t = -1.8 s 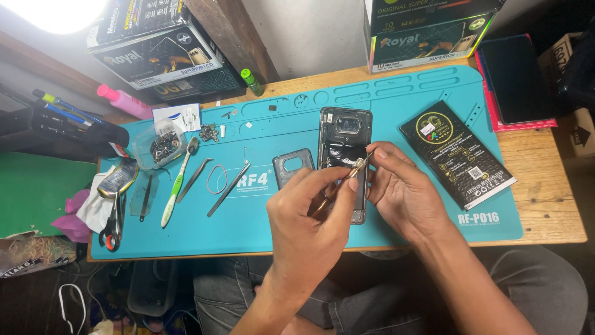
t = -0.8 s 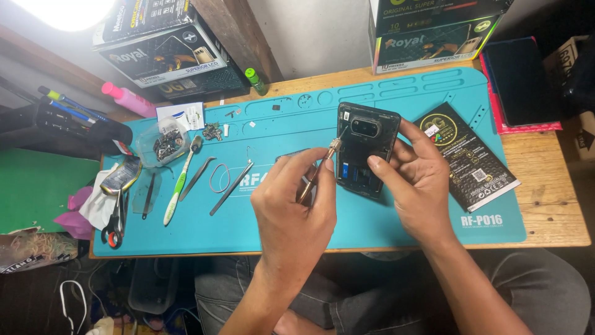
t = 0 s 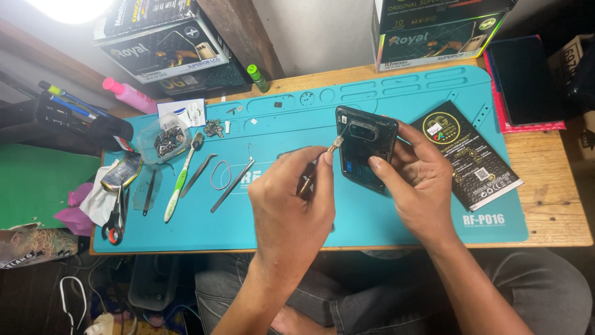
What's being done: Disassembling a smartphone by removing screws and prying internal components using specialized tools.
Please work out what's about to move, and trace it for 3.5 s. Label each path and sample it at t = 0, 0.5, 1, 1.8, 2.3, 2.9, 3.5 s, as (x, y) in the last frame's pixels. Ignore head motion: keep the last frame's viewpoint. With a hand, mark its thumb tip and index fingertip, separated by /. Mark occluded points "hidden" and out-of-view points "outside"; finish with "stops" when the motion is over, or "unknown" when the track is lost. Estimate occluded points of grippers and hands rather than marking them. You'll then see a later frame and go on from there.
copper precision screwdriver: (320, 166) (320, 164) (317, 166) (320, 164) (245, 180) (237, 172) (239, 175)
black smartphone with back removed: (365, 151) (361, 154) (357, 156) (361, 158) (355, 168) (344, 168) (348, 176)
left hand: (325, 155)/(331, 155) (337, 164)/(320, 131) (336, 163)/(315, 136) (324, 160)/(327, 165) (248, 175)/(251, 177) (239, 173)/(245, 177) (241, 173)/(249, 179)
right hand: (374, 161)/(387, 121) (370, 162)/(381, 124) (367, 166)/(380, 127) (372, 162)/(387, 120) (369, 165)/(382, 118) (358, 169)/(380, 122) (354, 184)/(388, 130)

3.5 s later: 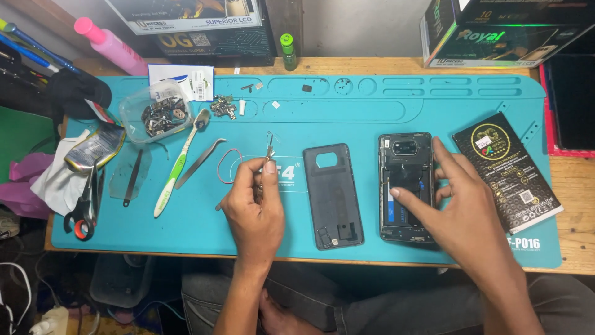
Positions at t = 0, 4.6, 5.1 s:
copper precision screwdriver: (265, 169) hidden (489, 291)
black smartphone with back removed: (408, 188) (396, 178) (396, 178)
right hand: (398, 192)/(438, 135) outside outside

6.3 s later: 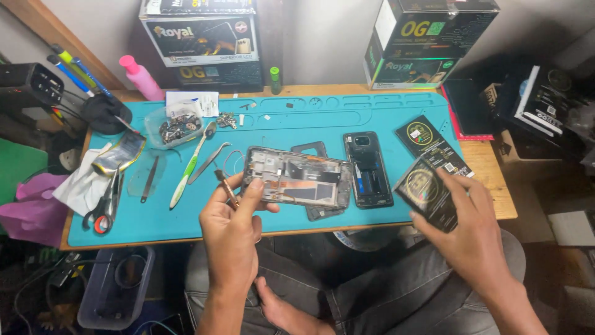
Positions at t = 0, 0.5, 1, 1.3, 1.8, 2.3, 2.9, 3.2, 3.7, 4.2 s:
copper precision screwdriver: (228, 191) (307, 166) (378, 217) (386, 215) (392, 206) (364, 200) (313, 204) (313, 195) (306, 200) (336, 199)
silver phone midframe with flex cable: (297, 179) (365, 190) (407, 148) (408, 149) (401, 145) (373, 137) (321, 141) (312, 142) (325, 137) (341, 142)
black OG screen protector packet: (430, 193) (443, 177) stops
left hand: (262, 182)/(257, 175) (335, 165)/(328, 158) (389, 211)/(393, 205) (400, 208)/(405, 203) (400, 206)/(389, 202) (371, 203)/(363, 195) (321, 205)/(315, 201) (314, 202)/(309, 206) (311, 201)/(310, 201) (337, 204)/(338, 199)
right hand: (416, 219)/(439, 170) (404, 169)/(347, 185) (431, 155)/(392, 140) (433, 158)/(392, 143) (425, 155)/(388, 141) (396, 145)/(363, 131) (341, 146)/(312, 134) (331, 146)/(304, 140) (345, 142)/(315, 132) (365, 147)/(330, 137)

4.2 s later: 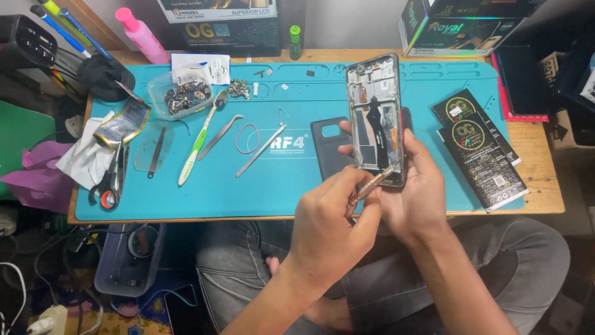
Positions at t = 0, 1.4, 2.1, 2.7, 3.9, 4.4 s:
copper precision screwdriver: (366, 191) (260, 177) (248, 182) stops
silver phone midframe with flex cable: (376, 121) (426, 142) (364, 192) (389, 151) (518, 212) outside
black OG screen protector packet: (483, 163) (483, 163) (483, 163) (469, 160) (529, 213) outside
left hand: (367, 197)/(370, 191) (259, 182)/(260, 172) (343, 180)/(362, 191) (363, 158)/(379, 161) (553, 214)/(535, 186) (418, 209)/(413, 211)
right hand: (405, 130)/(361, 114) (457, 150)/(415, 125) (403, 183)/(383, 186) (450, 179)/(494, 130) (491, 225)/(556, 178) outside

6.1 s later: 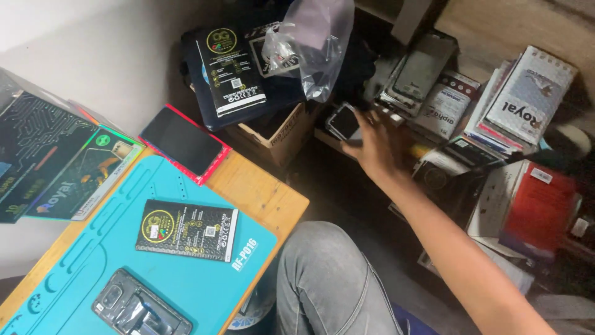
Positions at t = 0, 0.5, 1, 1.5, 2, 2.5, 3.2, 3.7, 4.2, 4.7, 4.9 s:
black smartphone with back removed: (141, 309) (141, 309) (141, 309) (141, 309) (141, 309) (141, 309) (141, 309) (141, 309) (144, 315) (118, 294) (68, 302)
right hand: (343, 145)/(357, 116) (317, 153)/(318, 143) outside outside outside outside outside outside outside/(148, 284) (102, 308)/(110, 281) outside/(51, 278)

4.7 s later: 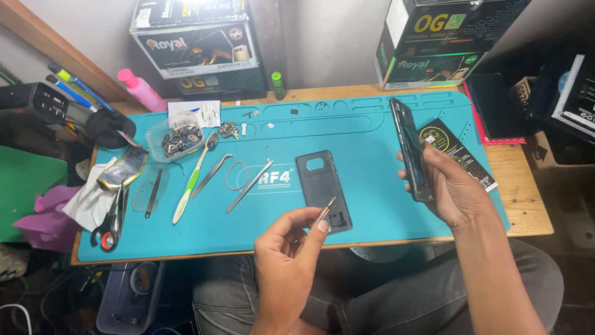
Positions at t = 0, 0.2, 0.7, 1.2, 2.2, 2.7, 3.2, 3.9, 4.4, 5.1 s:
copper precision screwdriver: (318, 221) (348, 205) (386, 186) (393, 182) (418, 150) (407, 138) (410, 131) (414, 124) (411, 126) (319, 159)
black smartphone with back removed: (411, 151) (419, 127) (442, 124) (447, 123) (432, 136) (427, 138) (425, 140) (420, 143) (421, 145) (420, 155)
left hand: (323, 222)/(325, 214) (349, 209)/(353, 202) (394, 184)/(394, 176) (400, 180)/(400, 174) (429, 140)/(429, 139) (417, 130)/(417, 127) (419, 124)/(421, 122) (415, 128)/(416, 110) (412, 128)/(410, 126) (321, 159)/(323, 156)
right hand: (420, 150)/(405, 139) (424, 146)/(416, 106) (432, 154)/(445, 105) (438, 152)/(451, 102) (435, 145)/(434, 116) (430, 149)/(428, 117) (428, 151)/(427, 119) (423, 153)/(421, 123) (424, 154)/(422, 124) (428, 160)/(421, 125)

